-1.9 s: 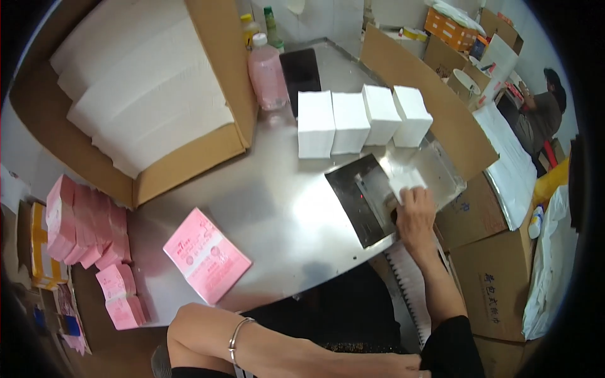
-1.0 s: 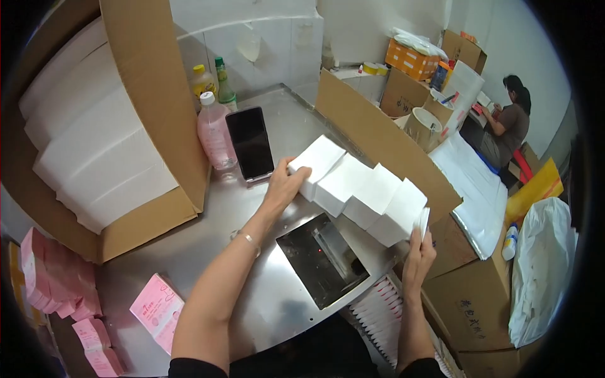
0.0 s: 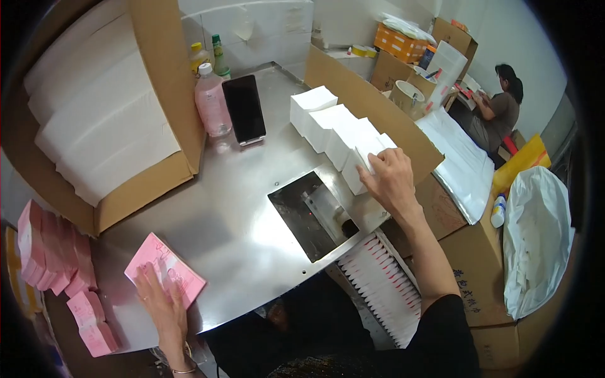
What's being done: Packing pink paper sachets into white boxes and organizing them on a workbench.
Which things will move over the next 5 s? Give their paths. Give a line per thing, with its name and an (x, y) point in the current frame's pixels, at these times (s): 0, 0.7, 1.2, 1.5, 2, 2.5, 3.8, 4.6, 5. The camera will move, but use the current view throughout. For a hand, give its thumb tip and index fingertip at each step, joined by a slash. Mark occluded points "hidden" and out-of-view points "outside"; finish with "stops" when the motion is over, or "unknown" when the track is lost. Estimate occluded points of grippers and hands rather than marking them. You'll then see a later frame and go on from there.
pink printed tissue sleeve: (165, 271) (254, 258) (250, 256) (251, 256) (272, 246) (263, 253) (323, 213) hidden hidden
pink printed tissue sleeve: hidden (165, 280) (165, 280) (165, 280) (165, 280) (165, 280) (162, 277) (273, 249) (263, 260)
left hand: (173, 287)/(150, 267) (257, 276)/(256, 271) (257, 274)/(256, 270) (260, 275)/(259, 271) (282, 283)/(254, 248) (278, 277)/(256, 252) (167, 306)/(163, 294) (272, 283)/(261, 254) (264, 278)/(256, 252)
right hand: (368, 168)/(368, 160) (365, 162)/(369, 159) (366, 160)/(369, 157) (372, 163)/(373, 151) (270, 271)/(263, 256) (365, 163)/(370, 161) (360, 171)/(361, 157) (287, 284)/(274, 269) (312, 229)/(305, 214)

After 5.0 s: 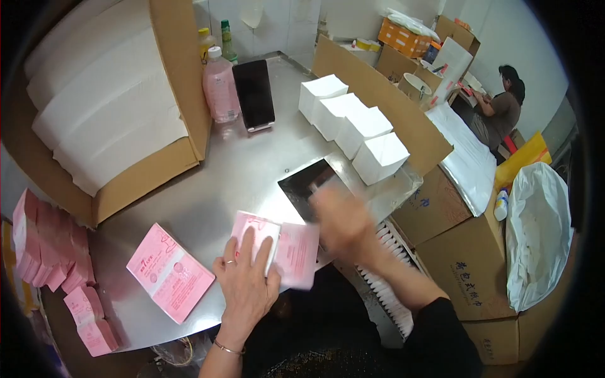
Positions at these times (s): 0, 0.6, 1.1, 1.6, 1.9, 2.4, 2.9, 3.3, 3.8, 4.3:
pink printed tissue sleeve: (275, 249) (287, 241) (289, 248) (313, 203) (339, 211) (339, 211) hidden hidden hidden hidden
pink printed tissue sleeve: (170, 272) (170, 272) (170, 272) (170, 272) (169, 268) (287, 248) (265, 246) (267, 246) (272, 240) (321, 196)
left hand: (273, 269)/(266, 241) (293, 265)/(278, 247) (288, 270)/(278, 247) (261, 287)/(259, 256) (176, 303)/(170, 291) (281, 280)/(288, 260) (272, 270)/(264, 243) (285, 263)/(264, 242) (276, 276)/(261, 239) (223, 301)/(223, 294)
right hand: (324, 217)/(318, 202) (381, 155)/(381, 154) (366, 185)/(360, 166) (309, 209)/(310, 203) (367, 167)/(369, 159) (372, 178)/(366, 162) (308, 242)/(302, 230) (378, 162)/(381, 162) (288, 284)/(274, 269) (337, 202)/(337, 197)

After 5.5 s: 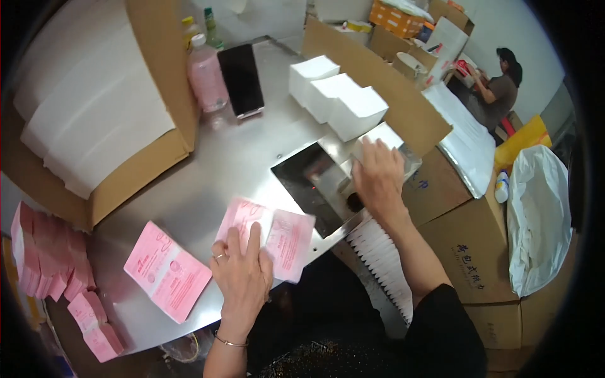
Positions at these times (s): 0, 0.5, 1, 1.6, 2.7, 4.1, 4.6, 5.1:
pink printed tissue sleeve: (267, 238) (289, 232) (292, 200) (338, 185) hidden hidden hidden hidden
pink printed tissue sleeve: (167, 271) (167, 271) (167, 271) (166, 258) (275, 239) (313, 188) (338, 187) hidden
pink printed tissue sleeve: hidden hidden hidden hidden (172, 270) (172, 270) (160, 259) (275, 222)
left hand: (264, 256)/(255, 230) (288, 258)/(277, 238) (274, 274)/(272, 233) (178, 292)/(175, 282) (278, 265)/(270, 238) (276, 286)/(284, 256) (173, 285)/(169, 273) (289, 265)/(264, 226)
right hand: (355, 166)/(358, 157) (376, 161)/(374, 147) (294, 201)/(292, 194) (372, 152)/(377, 156) (326, 218)/(325, 207) (316, 190)/(319, 193) (374, 157)/(377, 157) (283, 248)/(276, 233)

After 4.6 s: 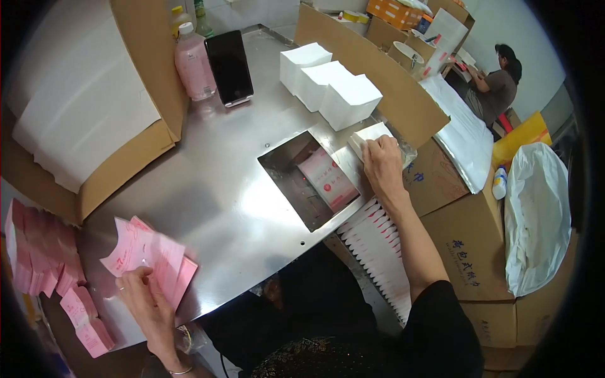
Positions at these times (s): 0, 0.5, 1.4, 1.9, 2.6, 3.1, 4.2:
pink printed tissue sleeve: (144, 255) (259, 216) (254, 213) (252, 222) (266, 218) (308, 180) hidden
pink printed tissue sleeve: hidden (152, 265) (152, 265) (152, 265) (152, 265) (152, 265) (252, 223)
left hand: (158, 281)/(153, 269) (275, 260)/(248, 219) (269, 260)/(240, 219) (272, 249)/(243, 223) (271, 260)/(258, 216) (197, 297)/(197, 287) (267, 264)/(247, 229)
right hand: (365, 148)/(369, 148) (269, 243)/(261, 227) (263, 233)/(260, 224) (362, 156)/(366, 154) (272, 254)/(263, 236) (330, 179)/(329, 172) (273, 256)/(265, 245)

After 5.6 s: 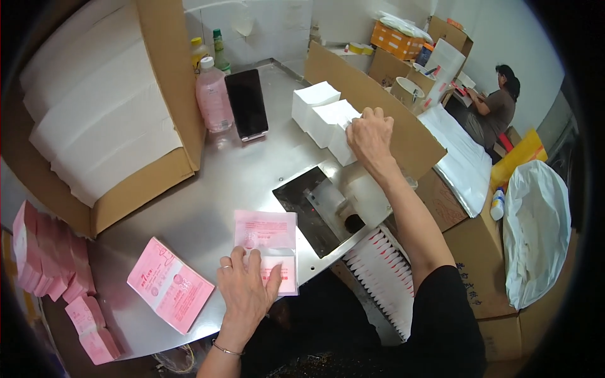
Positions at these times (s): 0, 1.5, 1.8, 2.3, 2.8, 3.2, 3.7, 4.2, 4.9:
white tissue stack: (351, 142) (351, 142) (351, 142) (348, 141) (360, 168) (365, 172) stops
pink printed tissue sleeve: (267, 252) (267, 246) (284, 218) (331, 207) hidden hidden hidden hidden hidden
pink printed tissue sleeve: (170, 284) (170, 284) (170, 284) (170, 277) (246, 256) (258, 255) (272, 243) (265, 251) (285, 256)
left hand: (276, 267)/(256, 254) (273, 281)/(256, 244) (264, 285)/(258, 254) (174, 301)/(163, 291) (248, 288)/(249, 280) (261, 275)/(261, 269) (279, 285)/(265, 259) (274, 279)/(258, 254) (286, 280)/(277, 258)
right hand: (350, 127)/(359, 130) (283, 287)/(267, 274) (288, 217)/(285, 212) (342, 153)/(350, 130) (358, 165)/(362, 163) (369, 165)/(368, 163) (297, 272)/(283, 261) (353, 177)/(359, 163) (355, 193)/(351, 175)

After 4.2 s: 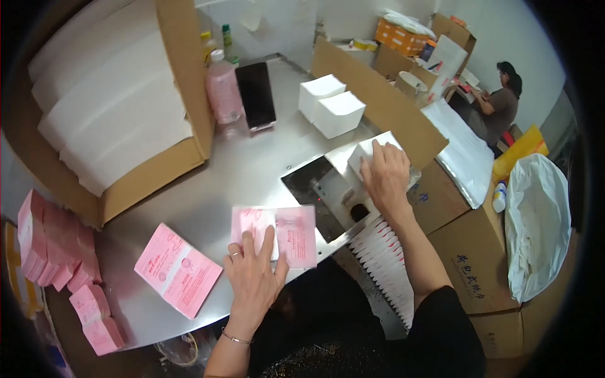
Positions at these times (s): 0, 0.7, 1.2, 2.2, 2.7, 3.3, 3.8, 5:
pink printed tissue sleeve: (274, 236) (294, 242) (308, 201) hidden hidden hidden hidden hidden
pink printed tissue sleeve: (179, 270) (179, 270) (179, 270) (290, 244) (267, 244) (295, 240) (297, 210) hidden
pink printed tissue sleeve: hidden hidden hidden (179, 269) (179, 269) (179, 269) (179, 269) (271, 217)
left hand: (282, 265)/(267, 239) (294, 266)/(286, 244) (268, 277)/(267, 250) (287, 268)/(289, 253) (283, 266)/(267, 236) (296, 264)/(285, 242) (279, 271)/(278, 240) (294, 265)/(273, 231)
right hand: (359, 167)/(365, 154) (361, 182)/(357, 164) (306, 204)/(307, 200) (367, 170)/(364, 154) (305, 233)/(302, 224) (370, 167)/(368, 157) (296, 215)/(291, 203) (283, 252)/(278, 240)

